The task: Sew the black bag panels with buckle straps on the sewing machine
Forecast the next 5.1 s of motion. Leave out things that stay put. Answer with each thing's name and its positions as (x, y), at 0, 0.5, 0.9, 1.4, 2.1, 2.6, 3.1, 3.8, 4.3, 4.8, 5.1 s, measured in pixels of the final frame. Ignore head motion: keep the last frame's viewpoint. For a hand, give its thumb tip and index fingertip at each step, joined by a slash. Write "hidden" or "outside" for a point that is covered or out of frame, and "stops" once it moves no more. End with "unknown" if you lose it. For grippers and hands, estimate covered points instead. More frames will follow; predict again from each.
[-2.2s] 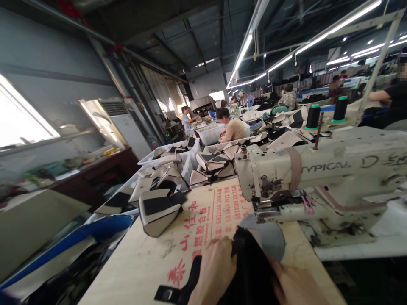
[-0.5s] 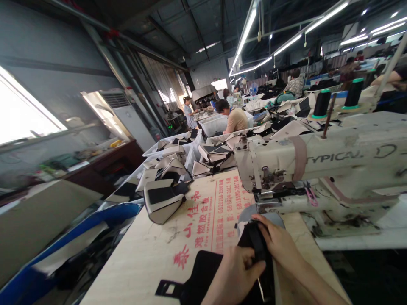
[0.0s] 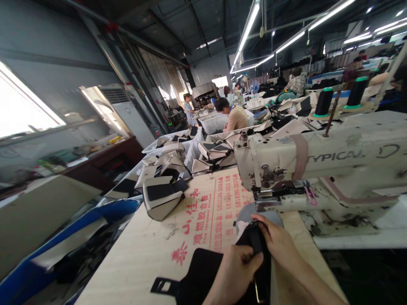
black bag panel with buckle strap and beige reverse: (239, 274) (241, 267) (247, 253) (249, 244) (248, 241) (246, 241) (248, 239) (249, 262) (251, 258) (253, 254) (254, 255)
left hand: (263, 254)/(257, 272) (233, 236)/(247, 220) (252, 226)/(258, 219) (251, 223)/(256, 220) (250, 216)/(258, 209) (252, 211)/(257, 212) (253, 208)/(253, 211) (249, 221)/(257, 210) (256, 210)/(261, 212) (255, 208)/(255, 213) (255, 208)/(255, 214)
right hand: (261, 225)/(252, 217) (267, 232)/(251, 220) (270, 226)/(256, 215) (266, 227)/(256, 219) (262, 216)/(258, 219) (261, 212)/(257, 206) (260, 209)/(257, 212) (262, 211)/(261, 216) (261, 210)/(260, 215) (263, 213)/(257, 210) (262, 211)/(258, 214)

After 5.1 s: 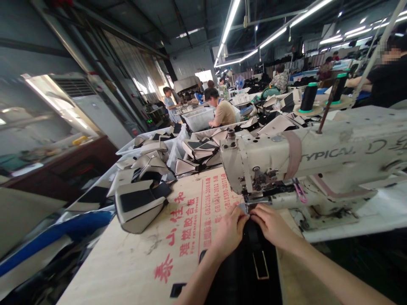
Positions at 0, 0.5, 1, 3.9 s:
black bag panel with buckle strap and beige reverse: (248, 271) (246, 276) (247, 280) (203, 230)
left hand: (246, 216)/(247, 222) (247, 216)/(247, 223) (241, 236)/(245, 221) (238, 201)/(239, 201)
right hand: (254, 217)/(250, 220) (254, 217)/(251, 220) (254, 217)/(252, 224) (248, 204)/(241, 207)

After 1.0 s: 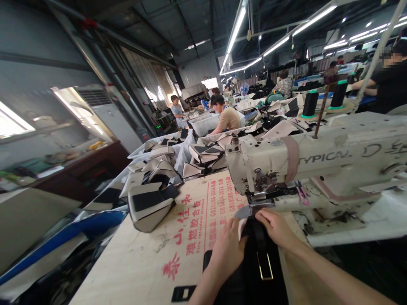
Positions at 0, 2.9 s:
black bag panel with buckle strap and beige reverse: (249, 273) (209, 226)
left hand: (244, 233)/(248, 220) (242, 201)/(243, 201)
right hand: (257, 215)/(255, 222) (252, 204)/(245, 207)

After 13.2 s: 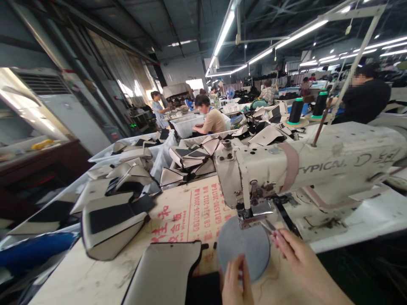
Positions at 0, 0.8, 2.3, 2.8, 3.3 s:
pink thread snips: (272, 230) (253, 218) (256, 218) (265, 212) (259, 222)
left hand: (245, 257)/(243, 248) (243, 235)/(244, 224) (245, 232)/(245, 218) (245, 233)/(245, 218) (244, 225)/(244, 215)
right hand: (279, 238)/(272, 238) (258, 215)/(258, 217) (256, 219)/(255, 220) (259, 213)/(260, 212) (259, 223)/(260, 225)

